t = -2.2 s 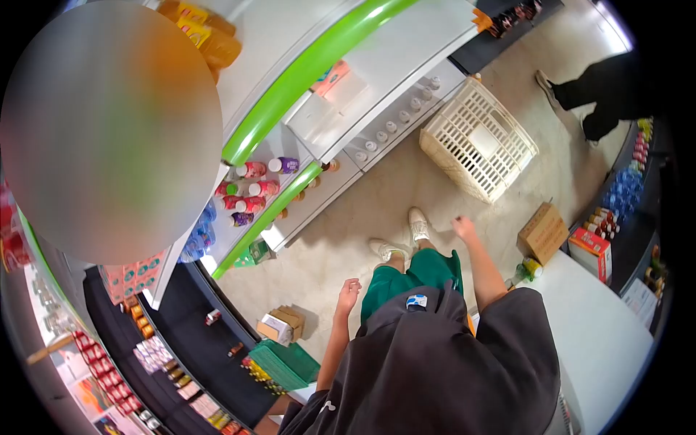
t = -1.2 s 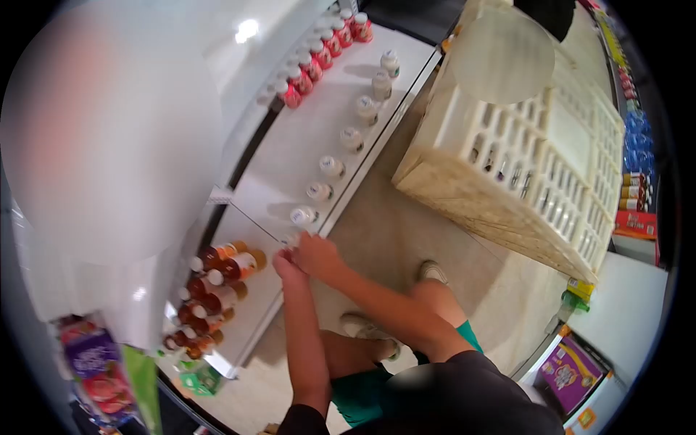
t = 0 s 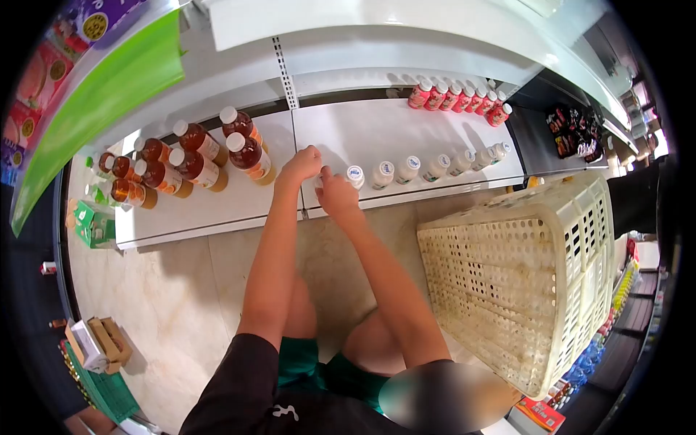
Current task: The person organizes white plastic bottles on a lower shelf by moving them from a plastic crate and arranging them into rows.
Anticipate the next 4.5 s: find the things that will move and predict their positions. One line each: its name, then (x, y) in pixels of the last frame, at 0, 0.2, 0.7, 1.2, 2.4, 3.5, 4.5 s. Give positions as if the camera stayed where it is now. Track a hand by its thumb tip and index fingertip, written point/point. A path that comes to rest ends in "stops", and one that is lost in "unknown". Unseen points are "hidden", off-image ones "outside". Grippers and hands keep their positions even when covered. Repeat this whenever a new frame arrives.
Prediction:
white plastic bottle with teal label: (327, 163) (326, 160) (372, 105) (386, 139) (445, 126) (594, 230) (592, 249)
left hand: (316, 158)/(315, 155) (321, 137)/(316, 145) (352, 127)/(357, 108) (408, 170)/(366, 125) (472, 185)/(438, 105) (528, 225)/(551, 184) (361, 188)/(360, 157)
right hand: (318, 190)/(327, 180) (322, 157)/(336, 146) (354, 76)/(378, 64) (378, 118)/(392, 96) (463, 185)/(501, 116) (592, 237)/(605, 226) (651, 247)/(643, 210)

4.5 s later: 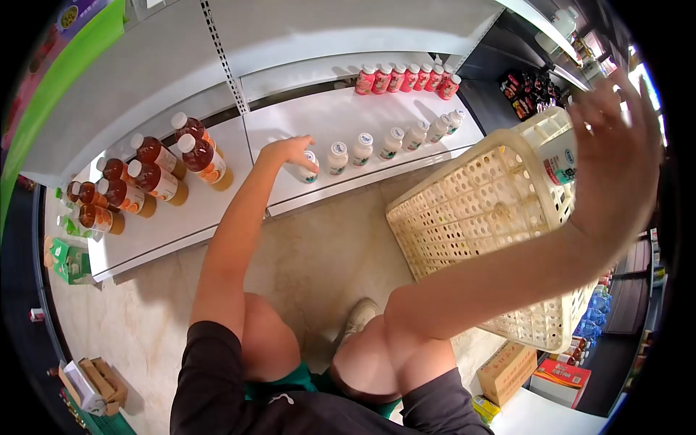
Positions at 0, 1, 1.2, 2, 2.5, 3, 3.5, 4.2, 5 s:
white plastic bottle with teal label: (309, 166) (481, 114) (624, 173) (600, 179) (597, 174) (593, 173) (600, 171) (611, 194) (597, 214)
left hand: (315, 173)/(312, 145) (544, 165)/outside (599, 201)/(599, 74) (507, 206)/(547, 187) (502, 203)/(547, 187) (499, 204)/(545, 187) (497, 206)/(543, 187) (491, 207)/(540, 185) (495, 201)/(547, 183)
right hand: (621, 90)/(596, 66) (476, 221)/(492, 87) (601, 224)/(631, 146) (604, 158)/(610, 164) (614, 149)/(605, 148) (619, 157)/(598, 150) (626, 162)/(607, 155) (640, 194)/(623, 182) (632, 200)/(616, 190)

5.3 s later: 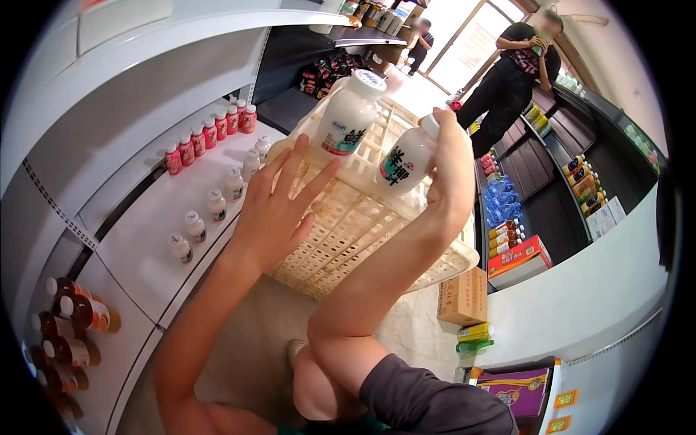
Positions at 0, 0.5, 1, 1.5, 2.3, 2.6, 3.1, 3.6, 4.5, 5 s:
white plastic bottle with teal label: (181, 248) (181, 248) (181, 248) (179, 246) (303, 172) (469, 254) (472, 195) (474, 201) stops
white plastic bottle with teal label: (196, 226) (196, 226) (196, 226) (196, 226) (196, 226) (196, 226) (196, 226) (196, 226) (213, 241) (405, 311)
left hand: (304, 212)/(336, 163) (266, 197)/(276, 152) (180, 245)/(172, 229) (181, 259)/(174, 238) (334, 281)/(297, 148) (444, 305)/(436, 228) (434, 269)/(446, 231) (373, 240)/(376, 227) (214, 258)/(216, 236) (378, 348)/(388, 312)
right hand: (443, 112)/(425, 115) (558, 158)/(534, 117) (142, 222)/(131, 230) (176, 251)/(178, 238) (312, 147)/(319, 62) (455, 286)/(470, 214) (459, 191)/(477, 182) (419, 266)/(486, 227) (204, 250)/(208, 230) (406, 315)/(428, 293)

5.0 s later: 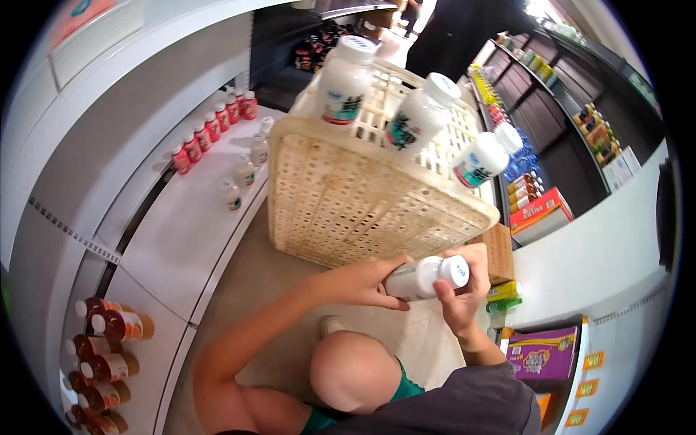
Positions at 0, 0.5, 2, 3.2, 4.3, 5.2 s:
white plastic bottle with teal label: (425, 277) (420, 270) (258, 152) (275, 163) (285, 174) (375, 236)
cream plastic crate: (375, 174) (375, 174) (375, 174) (375, 174) (375, 174) (377, 154)
left hand: (402, 318)/(410, 280) (419, 310)/(412, 256) (292, 178)/(277, 158) (300, 192)/(278, 161) (300, 205)/(277, 168) (370, 265)/(359, 214)
right hand: (426, 282)/(447, 257) (404, 301)/(427, 238) (485, 206)/(488, 187) (485, 188)/(481, 180) (486, 187)/(486, 187) (499, 162)/(497, 161)

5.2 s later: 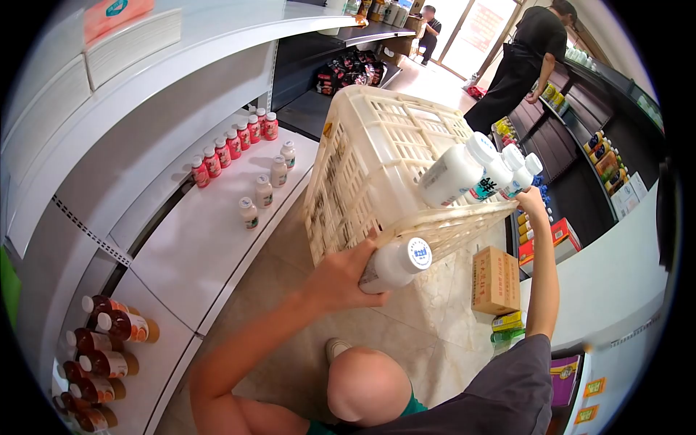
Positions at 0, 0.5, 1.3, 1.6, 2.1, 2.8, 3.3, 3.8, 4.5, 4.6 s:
white plastic bottle with teal label: (394, 264) (386, 255) (344, 224) (330, 207) (345, 217) (356, 217) (345, 216) (334, 208) (327, 197) (333, 198)
cream plastic crate: (397, 185) (421, 192) (421, 192) (421, 192) (421, 192) (421, 192) (428, 200) (423, 199) (421, 211) (423, 211)
left hand: (387, 291)/(380, 243) (390, 291)/(379, 246) (378, 261)/(357, 217) (356, 237)/(335, 203) (362, 251)/(351, 209) (373, 257)/(366, 213) (361, 253)/(354, 213) (358, 248)/(344, 210) (348, 236)/(333, 189) (352, 236)/(340, 193)
right hand: (511, 194)/(509, 194) (536, 189)/(532, 188) (366, 244)/(367, 203) (366, 233)/(364, 212) (372, 241)/(373, 229) (356, 246)/(353, 220) (370, 255)/(373, 237) (380, 262)/(381, 244) (425, 295)/(422, 283) (431, 298)/(429, 289)

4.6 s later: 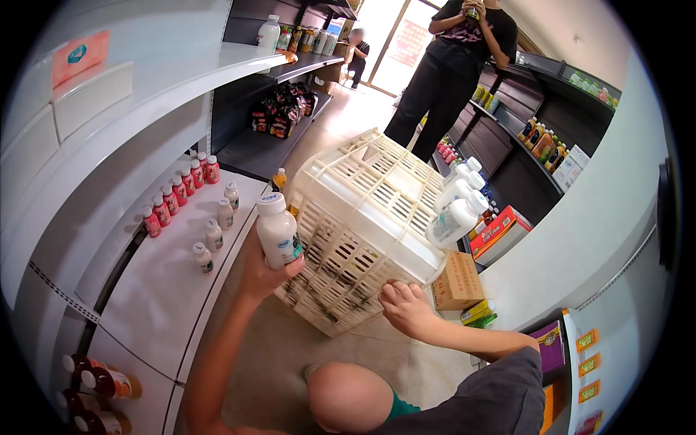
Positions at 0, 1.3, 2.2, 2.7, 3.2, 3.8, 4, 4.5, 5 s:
white plastic bottle with teal label: (278, 231) (320, 250) (381, 322) (405, 344) (408, 347) (417, 353) (414, 346) (313, 261) (287, 241)
cream plastic crate: (362, 228) (386, 237) (378, 242) (369, 246) (365, 249) (376, 254) (379, 258) (395, 264) (392, 264)
left hand: (301, 262)/(285, 225) (332, 286)/(320, 244) (365, 352)/(372, 310) (384, 375)/(399, 332) (384, 372)/(399, 336) (394, 381)/(415, 344) (392, 374)/(415, 336) (342, 294)/(313, 238) (318, 275)/(299, 227)
right hand: (389, 305)/(385, 297) (413, 315)/(420, 296) (480, 276)/(457, 297) (480, 261)/(456, 275) (478, 259)/(460, 282) (475, 257)/(468, 266) (478, 254)/(470, 258) (485, 257)/(474, 260) (484, 258)/(473, 259)

